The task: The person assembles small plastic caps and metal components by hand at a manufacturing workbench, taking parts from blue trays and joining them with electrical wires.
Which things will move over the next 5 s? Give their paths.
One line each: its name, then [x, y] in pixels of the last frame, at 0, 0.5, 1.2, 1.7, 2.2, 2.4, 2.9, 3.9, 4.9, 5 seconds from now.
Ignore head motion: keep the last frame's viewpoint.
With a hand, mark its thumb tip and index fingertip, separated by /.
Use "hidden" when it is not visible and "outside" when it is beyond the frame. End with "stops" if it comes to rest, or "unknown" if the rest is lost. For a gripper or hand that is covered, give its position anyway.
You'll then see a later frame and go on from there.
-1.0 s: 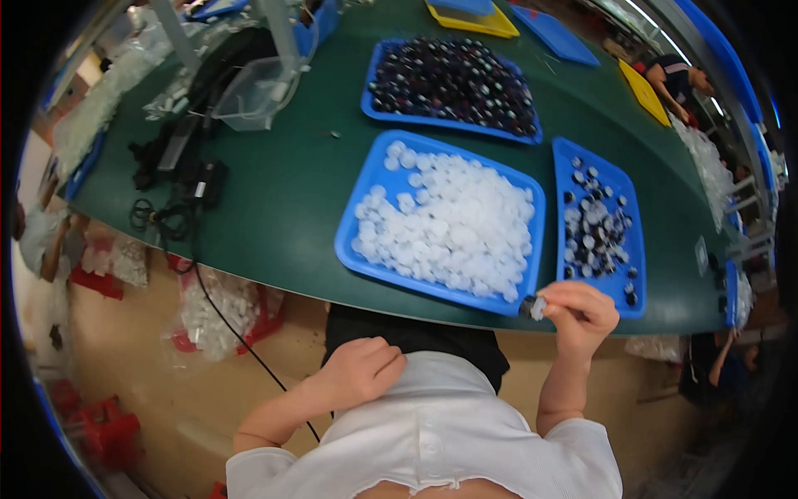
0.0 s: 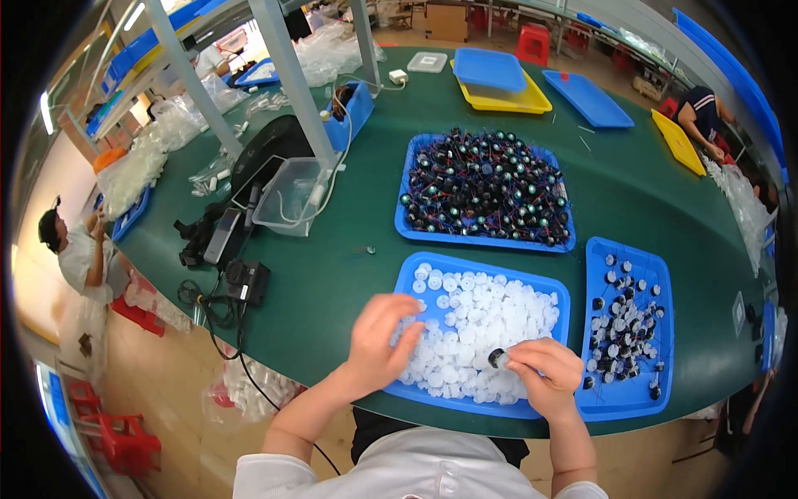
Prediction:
black wired component with white cap fitted: [499, 358] [472, 348] [471, 352] [469, 350] [473, 357] [470, 352] [481, 373] [528, 361] [572, 365] [617, 347]
left hand: [417, 324]/[416, 307] [463, 362]/[477, 332] [463, 360]/[475, 331] [463, 355]/[475, 329] [464, 363]/[479, 341] [463, 360]/[477, 336] [467, 371]/[478, 313] [464, 384]/[479, 349] [448, 355]/[463, 316] [423, 319]/[432, 293]
right hand: [506, 361]/[512, 353] [481, 358]/[488, 342] [483, 353]/[488, 345] [481, 356]/[487, 348] [485, 365]/[487, 355] [483, 367]/[484, 354] [471, 395]/[475, 350] [513, 374]/[515, 344] [553, 373]/[574, 351] [605, 357]/[623, 338]

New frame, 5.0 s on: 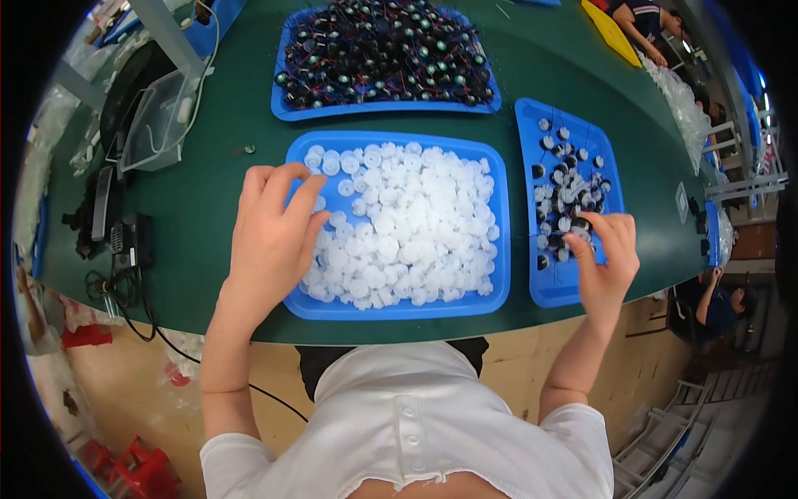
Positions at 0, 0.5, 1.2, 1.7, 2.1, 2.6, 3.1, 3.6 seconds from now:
black round component with thin wires: hidden hidden hidden [386, 202] [395, 276] [417, 272] [469, 248] [448, 233]
translucent white plastic cap: hidden hidden hidden hidden hidden hidden [358, 211] [363, 226]
left hand: [324, 223]/[327, 186] [318, 215]/[308, 206] [341, 203]/[344, 197] [362, 240]/[368, 229] [384, 271]/[378, 286] [386, 271]/[383, 278] [359, 216]/[383, 189] [349, 226]/[368, 199]
right hand: [565, 241]/[586, 219] [474, 98]/[480, 80] [387, 68]/[397, 46] [388, 218]/[359, 121] [388, 299]/[359, 217] [402, 278]/[401, 261] [449, 248]/[451, 241] [423, 235]/[423, 235]

